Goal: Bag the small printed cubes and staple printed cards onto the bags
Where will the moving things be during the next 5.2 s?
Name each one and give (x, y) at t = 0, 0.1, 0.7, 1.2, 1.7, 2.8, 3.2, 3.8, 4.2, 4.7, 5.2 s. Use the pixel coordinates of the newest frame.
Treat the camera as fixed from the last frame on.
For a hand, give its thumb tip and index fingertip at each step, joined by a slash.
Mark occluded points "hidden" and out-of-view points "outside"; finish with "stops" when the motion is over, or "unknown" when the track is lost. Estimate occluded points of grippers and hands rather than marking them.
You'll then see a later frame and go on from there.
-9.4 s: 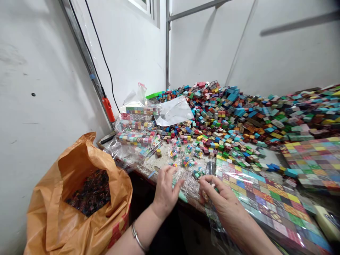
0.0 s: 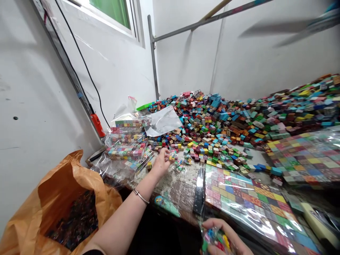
clear bag with a block of printed cubes: (246, 204) (246, 204) (246, 204) (246, 204) (246, 204) (246, 204) (246, 204) (246, 204) (251, 206) (242, 183) (235, 169)
bunch of small packets of colourful toy pieces: hidden hidden hidden outside outside outside outside outside outside (304, 178) (253, 149)
left hand: (172, 160)/(171, 154) (177, 160)/(174, 151) (179, 163)/(177, 159) (167, 157)/(163, 153) outside/(241, 244) unknown

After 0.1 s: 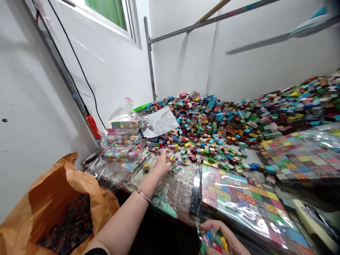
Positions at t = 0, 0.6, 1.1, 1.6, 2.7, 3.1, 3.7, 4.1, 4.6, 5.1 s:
clear bag with a block of printed cubes: (242, 203) (242, 203) (242, 203) (242, 203) (242, 203) (242, 203) (242, 203) (247, 205) (238, 182) (231, 169)
bunch of small packets of colourful toy pieces: hidden hidden outside outside outside outside outside outside (295, 177) (247, 149)
left hand: (174, 161)/(171, 152) (176, 164)/(174, 160) (164, 158)/(160, 154) outside/(236, 244) unknown

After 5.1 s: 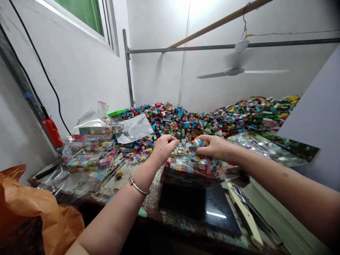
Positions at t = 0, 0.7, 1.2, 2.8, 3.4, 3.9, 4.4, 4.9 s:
clear bag with a block of printed cubes: (191, 166) (195, 173) (194, 172) (188, 173) (189, 172) (189, 173) (195, 172) (197, 187)
bunch of small packets of colourful toy pieces: (195, 149) (182, 157) (180, 156) (182, 153) (191, 153) (193, 152) (201, 146) (199, 163)
left hand: (178, 141)/(179, 145) (182, 174)/(172, 150) (181, 170)/(173, 150) (179, 155)/(177, 146) (178, 152)/(177, 147) (178, 148)/(178, 145) (175, 139)/(175, 140) (179, 148)/(181, 149)
right hand: (197, 151)/(194, 147) (190, 163)/(182, 156) (179, 165)/(177, 147) (185, 149)/(182, 145) (210, 154)/(208, 160) (226, 162)/(225, 163) (233, 150)/(238, 155) (215, 171)/(222, 168)

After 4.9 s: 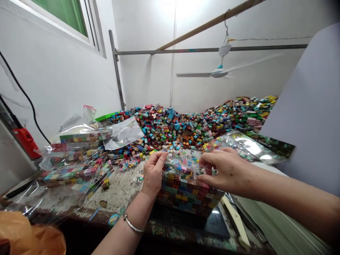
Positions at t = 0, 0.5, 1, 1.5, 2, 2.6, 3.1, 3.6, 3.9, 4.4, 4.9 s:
clear bag with a block of printed cubes: (187, 191) (185, 187) (187, 188) (188, 191) (185, 192) (182, 193) (181, 194) (183, 192) (182, 192) (186, 189) (187, 190)
bunch of small packets of colourful toy pieces: (185, 169) (184, 166) (189, 168) (189, 172) (183, 173) (174, 170) (175, 170) (175, 170) (176, 171) (184, 170) (190, 173)
left hand: (166, 154)/(168, 155) (168, 157)/(169, 155) (166, 157)/(169, 158) (164, 159)/(168, 161) (164, 159)/(168, 160) (155, 156)/(166, 158) (161, 160)/(168, 158) (160, 157)/(167, 159) (171, 165)/(170, 159) (172, 162)/(170, 165) (168, 161)/(169, 163)
right hand: (200, 177)/(207, 173) (206, 169)/(213, 173) (229, 178)/(238, 183) (232, 178)/(235, 179) (200, 186)/(196, 173) (174, 179)/(174, 174) (166, 168)/(166, 175) (179, 173)/(189, 186) (181, 177)/(186, 185) (189, 154)/(194, 168) (230, 175)/(226, 174)

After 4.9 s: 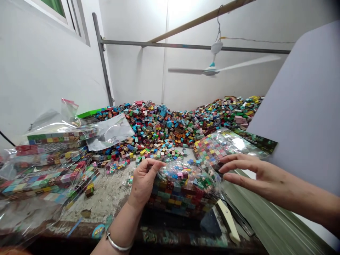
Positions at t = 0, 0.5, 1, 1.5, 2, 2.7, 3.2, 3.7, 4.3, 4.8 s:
clear bag with a block of printed cubes: (181, 194) (182, 194) (182, 194) (181, 193) (183, 194) (188, 197) (196, 200) (196, 202) (196, 200) (194, 199)
bunch of small packets of colourful toy pieces: (184, 175) (186, 174) (183, 175) (185, 172) (186, 172) (189, 169) (194, 171) (188, 172) (191, 175) (189, 172)
left hand: (160, 163)/(162, 166) (157, 162)/(161, 164) (159, 162)/(162, 162) (166, 161)/(166, 163) (161, 163)/(164, 163) (163, 161)/(163, 157) (199, 192)/(204, 178) (194, 195)/(199, 180) (190, 197)/(196, 187) (190, 196)/(197, 189)
right hand: (226, 178)/(221, 175) (223, 189)/(218, 177) (205, 193)/(214, 199) (213, 171)/(217, 179) (214, 164)/(218, 174) (221, 167)/(222, 172) (225, 173)/(224, 175) (200, 177)/(204, 178) (198, 167)/(200, 169) (194, 163)/(201, 168)

